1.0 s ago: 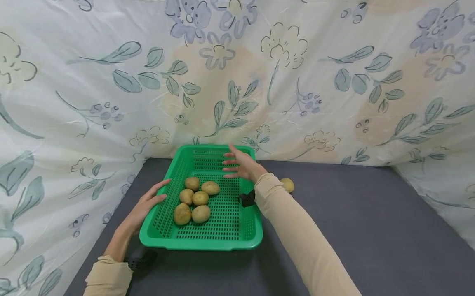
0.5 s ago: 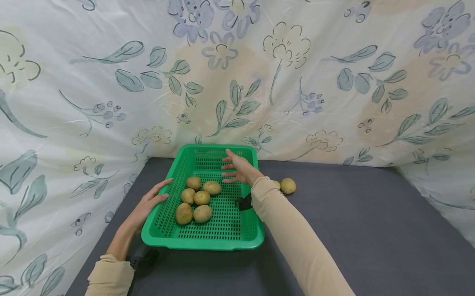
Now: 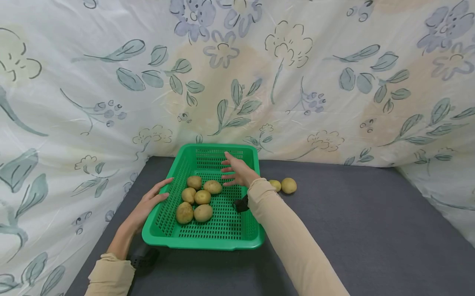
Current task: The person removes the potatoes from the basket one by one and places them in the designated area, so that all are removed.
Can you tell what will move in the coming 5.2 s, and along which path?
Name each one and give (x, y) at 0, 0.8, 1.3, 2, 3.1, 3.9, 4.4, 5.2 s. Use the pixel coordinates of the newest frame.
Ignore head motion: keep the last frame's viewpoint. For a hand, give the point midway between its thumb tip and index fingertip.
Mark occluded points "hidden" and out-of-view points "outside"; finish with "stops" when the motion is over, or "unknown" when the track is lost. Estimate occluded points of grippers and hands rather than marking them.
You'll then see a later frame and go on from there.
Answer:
oval yellow-brown potato: (213, 187) (213, 187) (213, 187) (213, 187) (213, 185) (212, 173) (220, 167) (229, 161)
right hand: (224, 158) (221, 163) (221, 171) (211, 182) (210, 184) (210, 171) (218, 164) (228, 158)

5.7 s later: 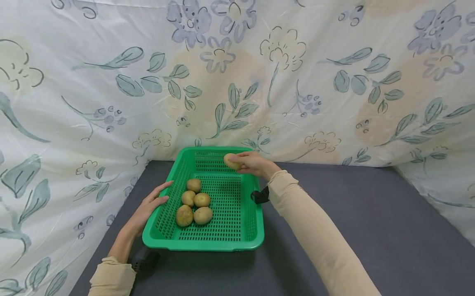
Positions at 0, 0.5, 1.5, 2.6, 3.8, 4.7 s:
oval yellow-brown potato: (232, 161) (240, 156) (272, 161) (301, 174) (302, 186) (301, 186)
right hand: (231, 157) (239, 152) (270, 156) (303, 171) (304, 183) (318, 168)

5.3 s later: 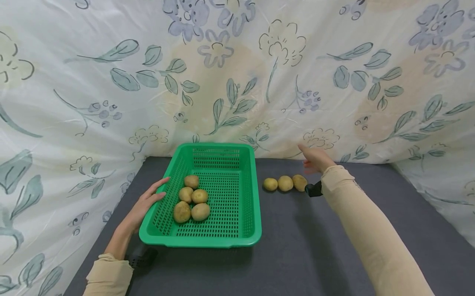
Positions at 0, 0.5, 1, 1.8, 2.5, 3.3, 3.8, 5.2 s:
right hand: (307, 149) (286, 143) (269, 139) (244, 142) (221, 149) (196, 158) (198, 157) (201, 173)

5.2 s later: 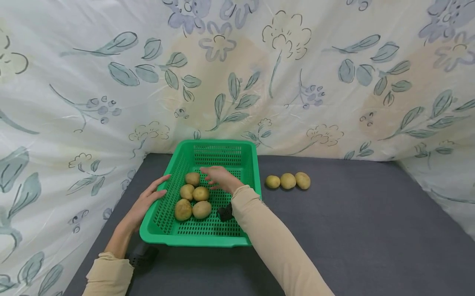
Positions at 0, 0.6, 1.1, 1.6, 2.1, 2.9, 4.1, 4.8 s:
small round yellow-brown potato: (201, 194) (201, 194) (201, 193) (201, 194) (202, 194) (198, 180) (219, 156) (244, 146)
right hand: (202, 170) (197, 185) (197, 191) (197, 193) (197, 193) (195, 177) (217, 150) (243, 139)

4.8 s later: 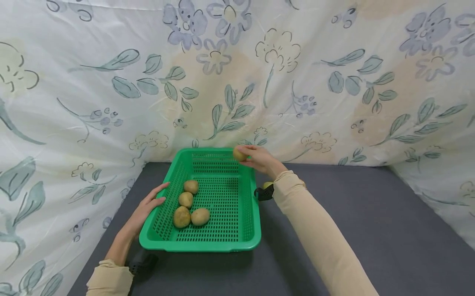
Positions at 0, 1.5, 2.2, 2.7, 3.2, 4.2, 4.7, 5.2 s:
small round yellow-brown potato: (240, 154) (305, 169) (310, 180) (312, 183) stops
right hand: (240, 147) (308, 164) (313, 174) (316, 177) (316, 176) (318, 173) stops

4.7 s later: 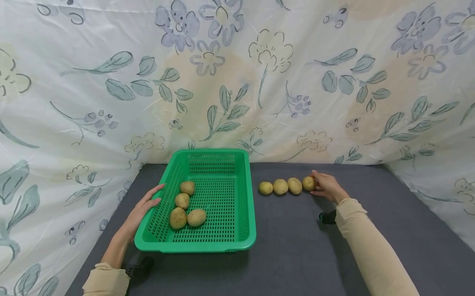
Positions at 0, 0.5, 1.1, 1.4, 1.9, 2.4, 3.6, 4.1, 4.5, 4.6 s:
right hand: (314, 173) (316, 172) (319, 172) (326, 168) (329, 156) (322, 145) (273, 136) (247, 137) (235, 143) (230, 146)

